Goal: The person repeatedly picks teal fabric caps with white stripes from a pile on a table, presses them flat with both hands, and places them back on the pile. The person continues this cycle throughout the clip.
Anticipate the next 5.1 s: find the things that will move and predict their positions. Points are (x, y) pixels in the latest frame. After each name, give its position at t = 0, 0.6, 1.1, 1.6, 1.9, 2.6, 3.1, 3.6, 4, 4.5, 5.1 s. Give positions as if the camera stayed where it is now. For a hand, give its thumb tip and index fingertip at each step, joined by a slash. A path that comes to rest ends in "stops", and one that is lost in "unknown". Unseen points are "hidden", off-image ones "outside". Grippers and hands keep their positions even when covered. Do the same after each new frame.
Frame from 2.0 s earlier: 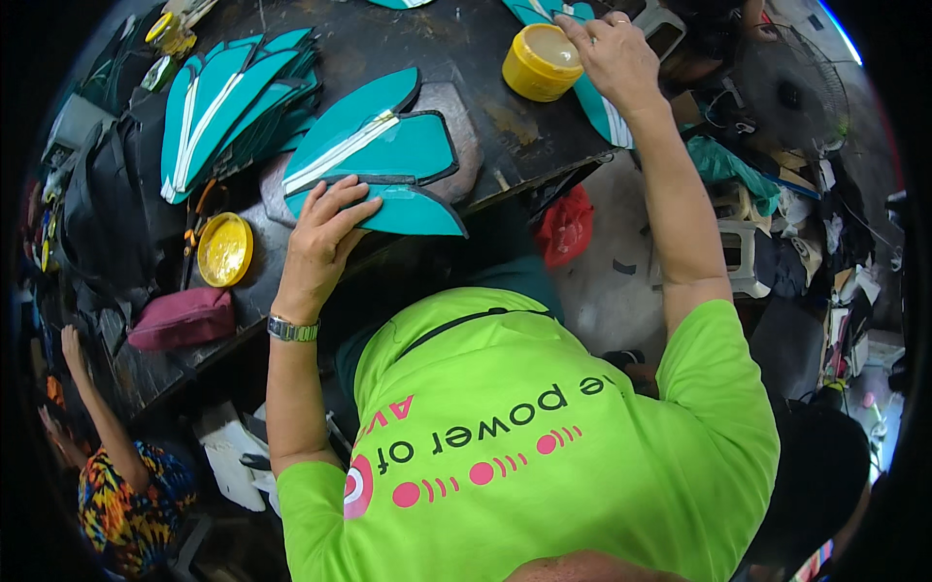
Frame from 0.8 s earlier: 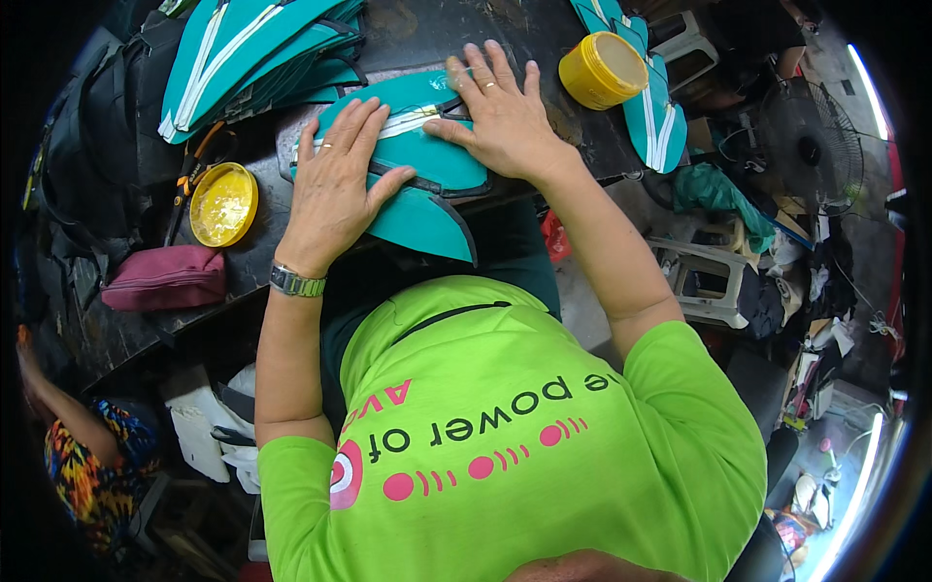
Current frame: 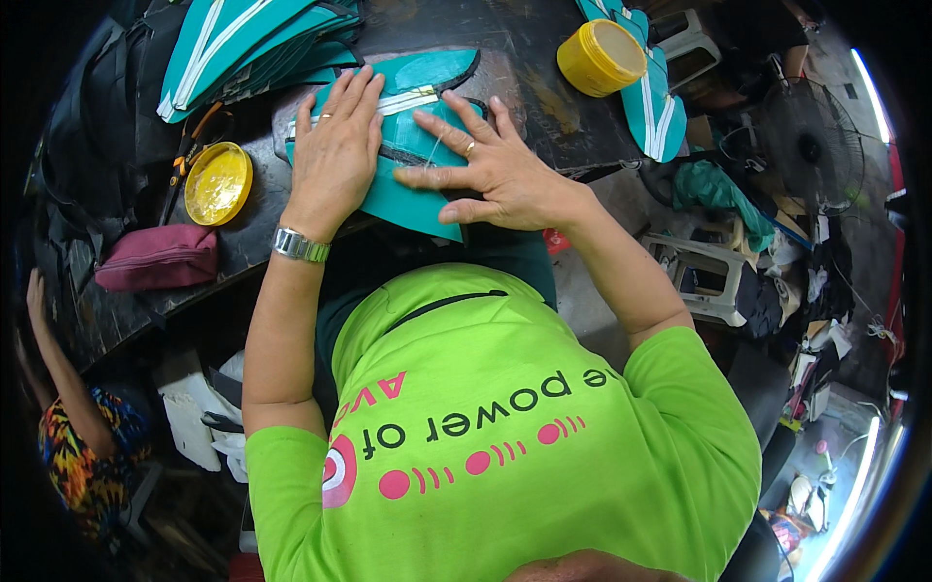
teal fabric piece with white stripes: (396, 140) (409, 114) (409, 127) (410, 127) (409, 127) (412, 128) (409, 133) (409, 137) (406, 138) (404, 108) (395, 93)
left hand: (375, 115)/(378, 77) (387, 87)/(388, 52) (390, 111)/(385, 68) (390, 111)/(383, 69) (390, 112)/(383, 70) (388, 109)/(382, 69) (389, 118)/(383, 75) (391, 123)/(385, 77) (390, 119)/(384, 78) (383, 97)/(382, 60) (389, 110)/(383, 71)
right hand: (438, 217)/(404, 177) (449, 231)/(418, 181) (466, 141)/(449, 92) (497, 147)/(461, 131) (478, 164)/(456, 124) (489, 192)/(468, 142) (526, 101)/(477, 87) (437, 121)/(469, 53) (408, 120)/(428, 56) (628, 54)/(637, 51) (550, 129)/(551, 119)

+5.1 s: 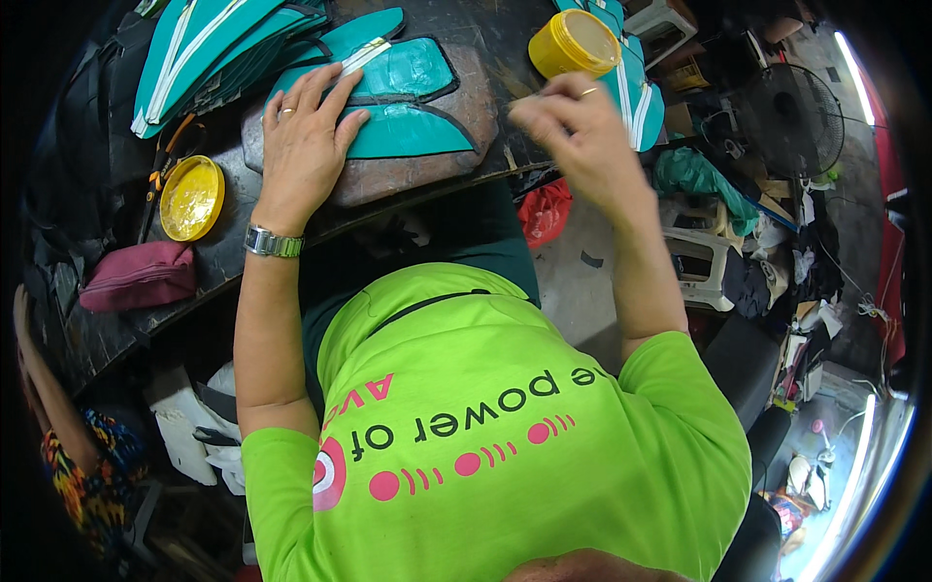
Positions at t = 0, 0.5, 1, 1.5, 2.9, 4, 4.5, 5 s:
teal fabric piece with white stripes: (364, 95) (358, 94) (336, 102) outside outside stops
teal fabric piece with white stripes: (197, 52) (197, 52) (197, 52) (197, 52) (212, 27) (359, 138) (366, 150) (368, 136)
left hand: (360, 113)/(353, 73) (339, 118)/(300, 78) (297, 126)/(245, 88) (306, 33)/(308, 9) (222, 55)/(204, 33) (353, 128)/(342, 84) (338, 115)/(340, 93) (348, 97)/(347, 78)
right hand: (523, 123)/(525, 113) (413, 212)/(440, 122) (395, 224)/(379, 141) (553, 122)/(586, 80) (590, 36)/(597, 32) (432, 66)/(402, 66) (392, 111)/(380, 66) (402, 204)/(367, 157)

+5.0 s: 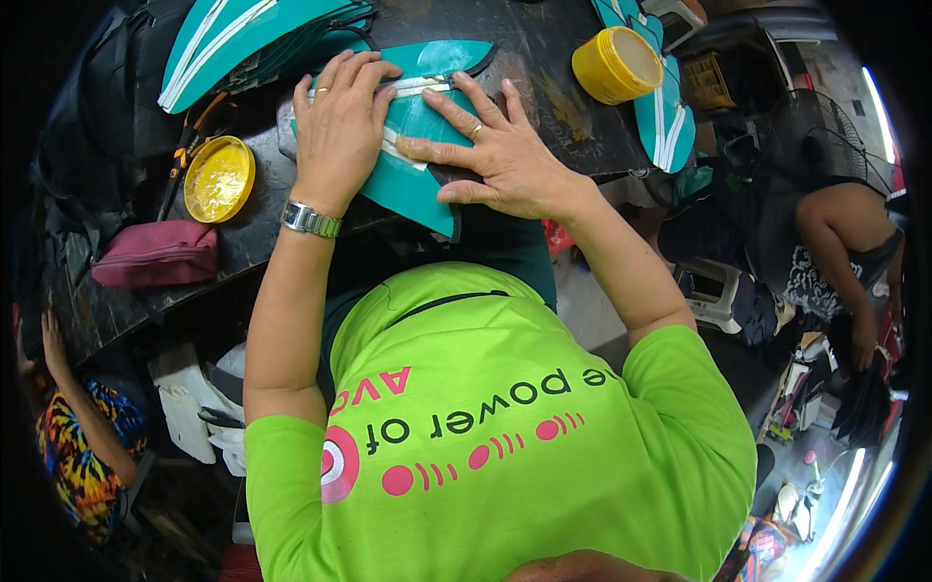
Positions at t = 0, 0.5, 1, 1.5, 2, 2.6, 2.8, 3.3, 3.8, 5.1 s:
teal fabric piece with white stripes: (405, 131) (409, 130) (412, 131) (417, 130) (417, 129) (426, 112) (425, 110) (421, 97) (418, 92) (416, 128)
left hand: (389, 90)/(390, 71) (388, 91)/(388, 69) (388, 90)/(386, 71) (386, 90)/(385, 71) (385, 90)/(386, 71) (393, 104)/(388, 68) (397, 107)/(390, 68) (404, 115)/(392, 65) (403, 114)/(392, 66) (394, 157)/(389, 100)
right hand: (437, 205)/(404, 154) (471, 145)/(460, 92) (529, 137)/(482, 126) (480, 207)/(460, 155) (525, 144)/(491, 127) (627, 99)/(605, 80) (631, 67)/(640, 55) (623, 105)/(649, 95) (450, 192)/(439, 131) (518, 114)/(496, 82)

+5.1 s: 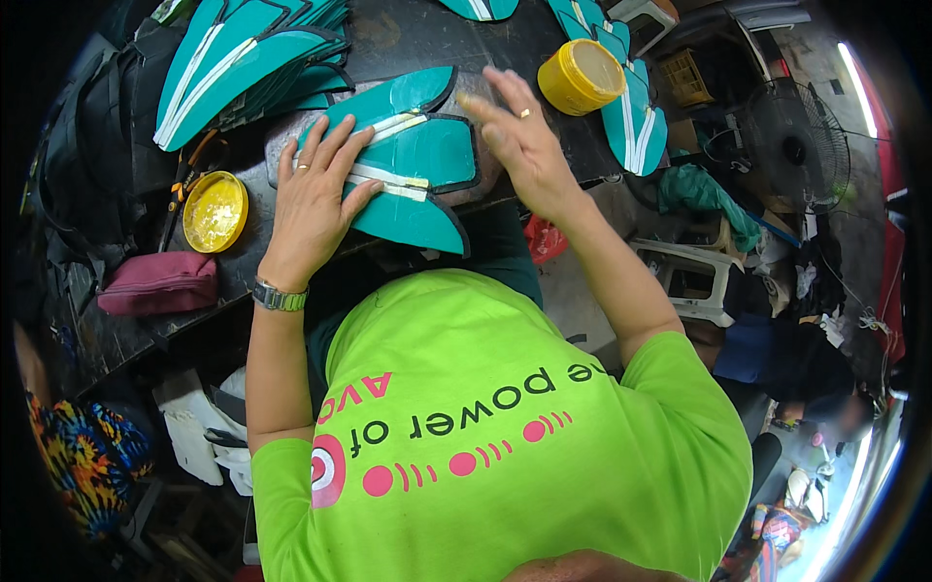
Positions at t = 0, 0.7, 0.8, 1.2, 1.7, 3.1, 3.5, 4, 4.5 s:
teal fabric piece with white stripes: (390, 157) (390, 162) (391, 163) (398, 71) outside (505, 29) stops
teal fabric piece with white stripes: (221, 70) (221, 70) (221, 70) (221, 70) (221, 70) (389, 135) (383, 151) (389, 162) (390, 163)
left hand: (374, 184)/(366, 130) (363, 173)/(328, 111) (360, 174)/(325, 109) (321, 85)/(303, 67) (457, 25)/(448, 14) (399, 211)/(407, 180) (396, 156)/(393, 124) (384, 159)/(382, 123) (368, 138)/(371, 117)
right hand: (483, 136)/(462, 107) (411, 149)/(417, 85) (403, 157)/(397, 102) (581, 111)/(597, 72) (558, 132)/(583, 95) (611, 60)/(623, 56) (581, 108)/(603, 101) (432, 127)/(448, 73) (417, 150)/(398, 98)

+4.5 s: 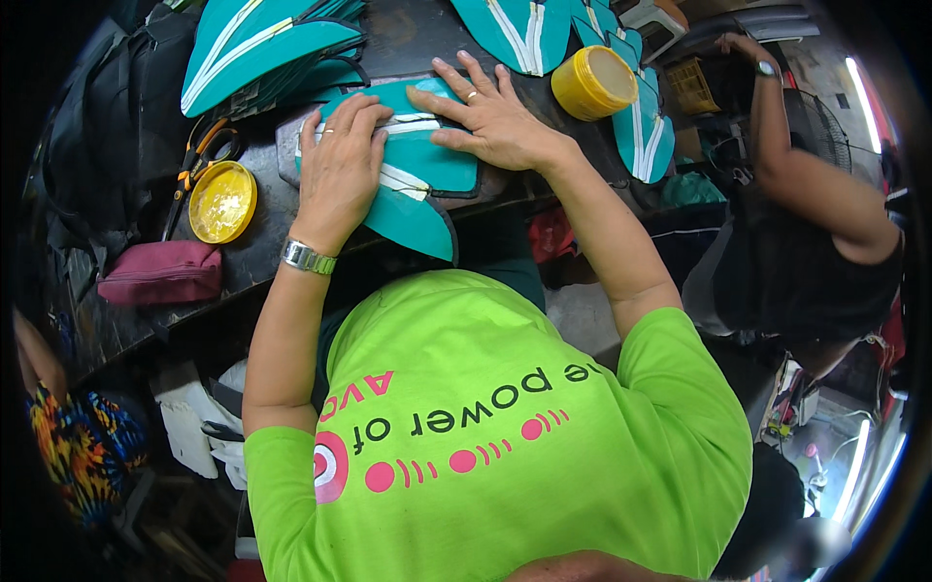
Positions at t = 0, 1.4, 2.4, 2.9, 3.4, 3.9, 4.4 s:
teal fabric piece with white stripes: (399, 160) (402, 147) (405, 149) (409, 139) (410, 135) (403, 131) (399, 116)
left hand: (380, 134)/(384, 114) (382, 112)/(381, 96) (384, 136)/(383, 96) (388, 130)/(384, 94) (392, 124)/(386, 90) (377, 204)/(383, 127) (401, 178)/(385, 112)
right hand: (429, 148)/(411, 95) (472, 206)/(442, 170) (479, 206)/(453, 175) (480, 207)/(469, 156) (439, 219)/(422, 162) (614, 81)/(623, 77) (588, 118)/(607, 103)

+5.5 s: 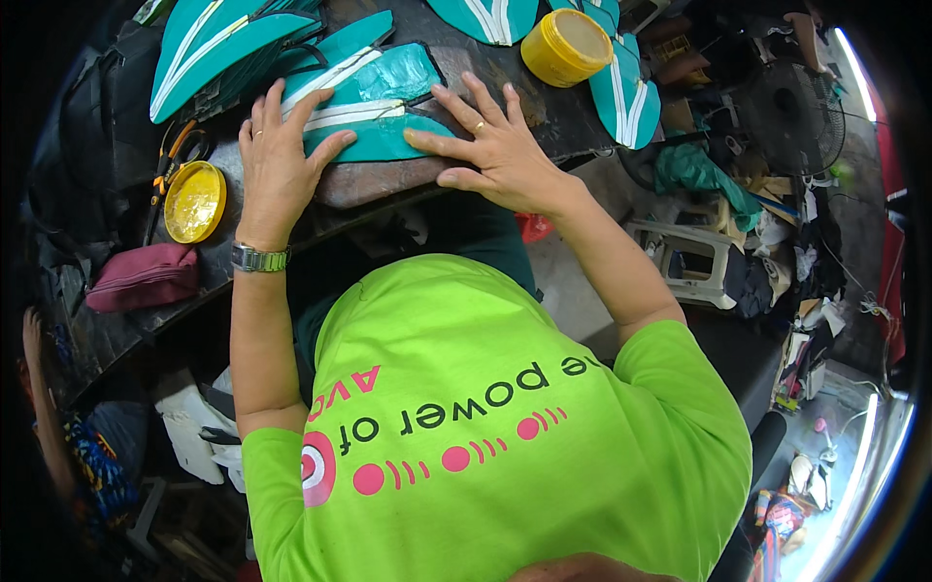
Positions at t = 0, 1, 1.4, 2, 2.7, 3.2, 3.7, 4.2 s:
teal fabric piece with white stripes: (364, 96) (355, 145) outside outside outside outside hidden hidden
teal fabric piece with white stripes: (218, 44) (218, 44) (218, 44) (218, 44) (181, 26) (353, 135) (359, 142) (366, 134)
left hand: (342, 133)/(321, 90) (304, 154)/(286, 127) outside outside (134, 97)/(137, 68) (314, 170)/(322, 133) (343, 132)/(346, 91) (342, 110)/(343, 74)
right hand: (438, 184)/(412, 138) (439, 169)/(429, 141) (510, 106)/(540, 61) (491, 124)/(521, 73) (592, 31)/(586, 26) (565, 61)/(604, 81) (388, 97)/(385, 55) (399, 168)/(368, 122)

